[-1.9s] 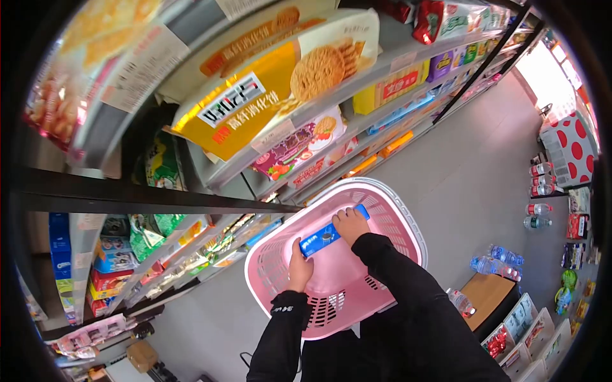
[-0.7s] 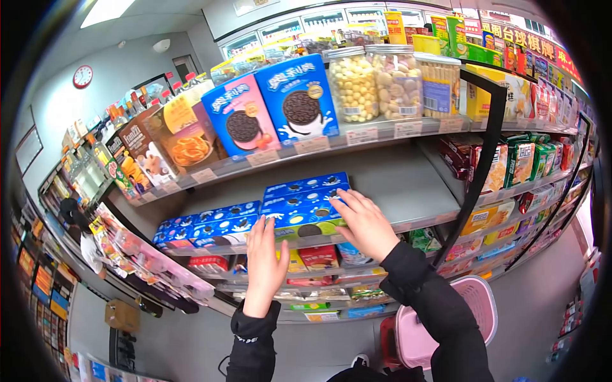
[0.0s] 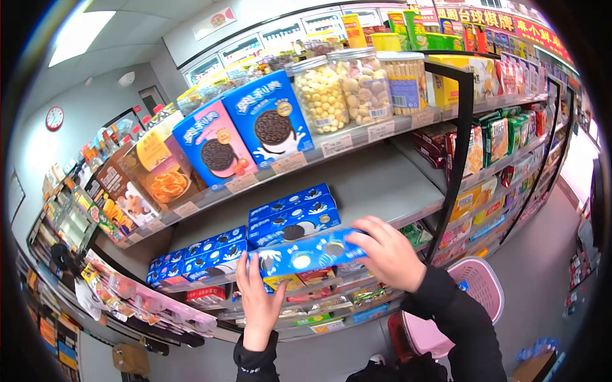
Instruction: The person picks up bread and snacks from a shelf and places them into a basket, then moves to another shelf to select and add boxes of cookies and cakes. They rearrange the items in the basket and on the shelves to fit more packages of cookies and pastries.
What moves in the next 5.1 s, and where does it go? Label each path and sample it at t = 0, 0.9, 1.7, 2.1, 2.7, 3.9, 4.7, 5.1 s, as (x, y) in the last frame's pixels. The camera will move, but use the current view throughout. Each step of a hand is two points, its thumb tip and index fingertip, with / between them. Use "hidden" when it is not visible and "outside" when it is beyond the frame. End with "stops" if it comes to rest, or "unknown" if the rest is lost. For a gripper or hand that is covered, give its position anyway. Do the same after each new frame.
blue and green Oreo box: (311, 254) (455, 320) (452, 320) (452, 318) (435, 331) hidden hidden hidden
blue Oreo box: (294, 223) (294, 223) (294, 223) (294, 223) (285, 227) (449, 315) (454, 317) (455, 316)
left hand: (281, 284)/(255, 257) (435, 334)/(437, 317) (449, 328)/(431, 325) (440, 325)/(436, 316) (314, 323)/(309, 304) (422, 332)/(427, 311) (441, 330)/(440, 318) (441, 337)/(439, 326)
right hand: (364, 259)/(354, 237) (472, 319)/(472, 313) (455, 316)/(455, 318) (451, 315)/(449, 314) (321, 224)/(312, 205) (469, 316)/(466, 295) (459, 308)/(458, 307) (457, 312)/(456, 313)

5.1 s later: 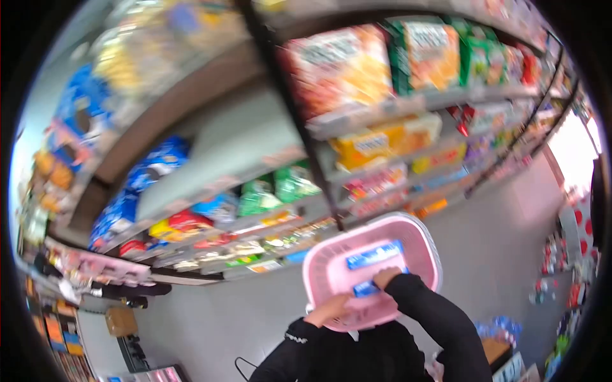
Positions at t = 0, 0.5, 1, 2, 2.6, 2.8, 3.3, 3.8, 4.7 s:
blue Oreo box: (158, 164) (158, 164) (156, 168) (380, 282) stops
blue Oreo box: (117, 216) (117, 216) (117, 216) (117, 216) (117, 216) (117, 216) (117, 216) (121, 222) (150, 249)
left hand: (349, 309)/(351, 294) (229, 301)/(226, 280) (196, 313)/(193, 298) (353, 296)/(354, 277) (359, 299)/(355, 280) (354, 305)/(357, 292) (251, 297)/(252, 278) (110, 242)/(97, 231) (130, 270)/(103, 249)
right hand: (375, 282)/(376, 281) (175, 204)/(161, 191) (172, 169)/(171, 144) (408, 281)/(408, 267) (403, 270)/(403, 265) (397, 293)/(395, 281) (271, 304)/(264, 288) (122, 228)/(109, 214) (143, 271)/(123, 258)

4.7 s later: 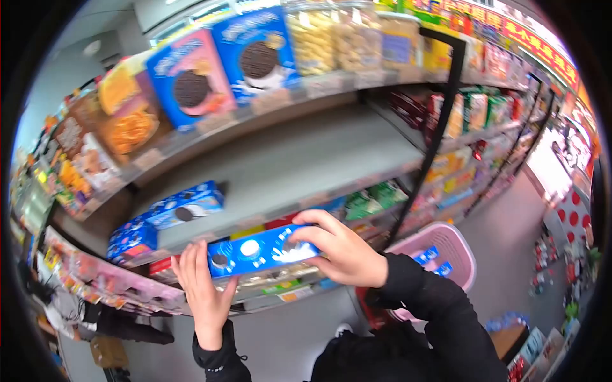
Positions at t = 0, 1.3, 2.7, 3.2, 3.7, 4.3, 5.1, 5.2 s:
blue Oreo box: (263, 250) (434, 290) (423, 287) (424, 282) (423, 281) (436, 271) stops
left hand: (234, 277)/(206, 242) (427, 303)/(422, 289) (405, 302)/(404, 295) (412, 295)/(410, 287) (414, 291)/(409, 281) (419, 289)/(414, 281) (200, 239)/(192, 223) (193, 240)/(185, 225)
right hand: (311, 260)/(296, 241) (446, 282)/(444, 280) (417, 293)/(417, 297) (432, 283)/(428, 279) (432, 276)/(431, 273) (444, 283)/(440, 277) (212, 208)/(206, 179) (210, 208)/(205, 181)

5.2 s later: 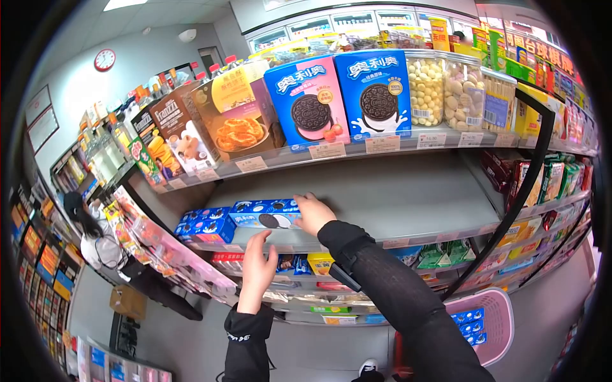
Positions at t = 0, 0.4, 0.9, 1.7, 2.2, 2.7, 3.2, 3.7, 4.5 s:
blue Oreo box: (267, 214) (341, 229) (469, 331) (473, 335) (477, 337) (477, 337) (477, 337) hidden hidden
blue and pink Oreo box: (204, 229) (204, 229) (204, 229) (204, 229) (204, 229) (204, 230) (231, 229) (380, 289) (454, 331)
left hand: (272, 248)/(268, 231) (288, 250)/(259, 215) (450, 339)/(454, 321) (454, 348)/(454, 337) (349, 301)/(349, 288) (218, 274)/(215, 263) (228, 270)/(222, 257) (333, 302)/(326, 262) (454, 336)/(457, 321)
right hand: (296, 223)/(297, 196) (397, 243)/(393, 211) (493, 334)/(492, 320) (487, 341)/(486, 329) (395, 317)/(390, 303) (223, 244)/(214, 226) (247, 233)/(244, 220) (436, 307)/(443, 286) (496, 324)/(493, 313)

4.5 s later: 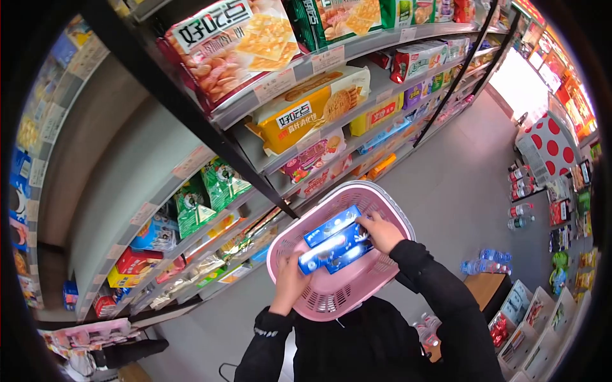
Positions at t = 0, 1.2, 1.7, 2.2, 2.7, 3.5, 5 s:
blue and pink Oreo box: (333, 248) (337, 247) (344, 242) stops
blue and pink Oreo box: (70, 293) (70, 293) (72, 293) (66, 287) (167, 324) (350, 245) (354, 253)
left hand: (311, 275)/(302, 255) (158, 321)/(150, 302) (70, 296)/(60, 281) (64, 301)/(53, 287) (168, 347)/(163, 335) (327, 263)/(325, 241) (329, 263)/(324, 244)
right hand: (370, 235)/(358, 223) (313, 301)/(297, 278) (160, 342)/(143, 325) (142, 340)/(122, 320) (219, 364)/(185, 339) (374, 238)/(361, 222) (375, 227)/(365, 217)

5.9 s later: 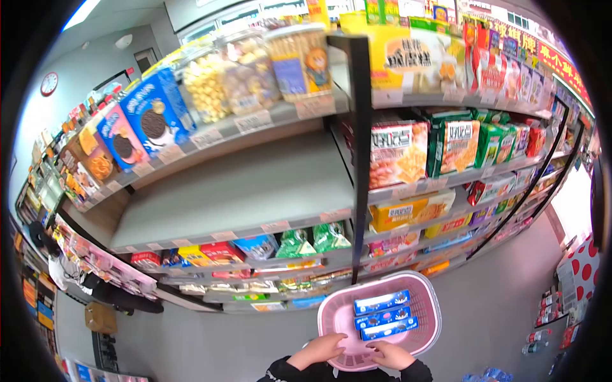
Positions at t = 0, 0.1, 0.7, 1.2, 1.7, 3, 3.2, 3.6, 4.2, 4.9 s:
small blue snack packet: hidden hidden (168, 258) (168, 258) (168, 258) (168, 258) (168, 258) (162, 263) (153, 269) (221, 281)

